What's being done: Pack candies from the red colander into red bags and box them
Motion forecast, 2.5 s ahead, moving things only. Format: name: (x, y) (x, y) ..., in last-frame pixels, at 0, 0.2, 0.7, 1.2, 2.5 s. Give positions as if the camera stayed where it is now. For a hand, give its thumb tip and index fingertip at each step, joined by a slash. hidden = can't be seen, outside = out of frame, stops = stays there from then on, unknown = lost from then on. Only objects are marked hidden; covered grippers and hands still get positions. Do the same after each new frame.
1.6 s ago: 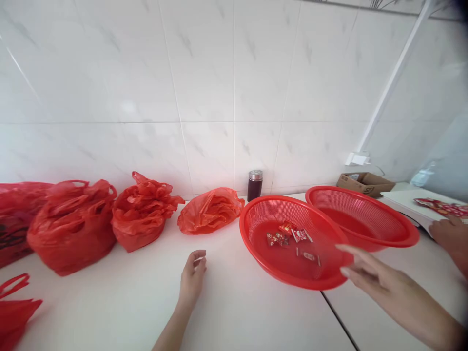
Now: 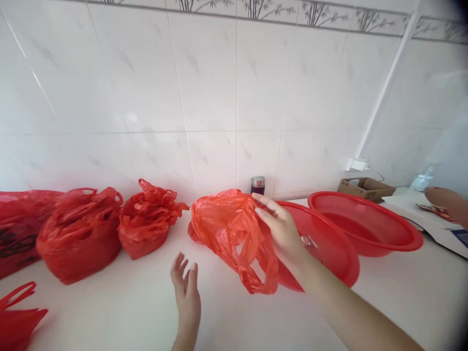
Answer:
empty red plastic bag: (235, 232) (223, 287) (220, 305) (215, 301) (210, 345)
left hand: (194, 265)/(182, 253) (225, 291)/(205, 266) (187, 342)/(191, 310) outside/(178, 332) (173, 338)/(173, 315)
right hand: (254, 209)/(252, 196) (239, 262)/(236, 247) (255, 306)/(246, 296) (257, 304)/(242, 293) (258, 338)/(234, 293)

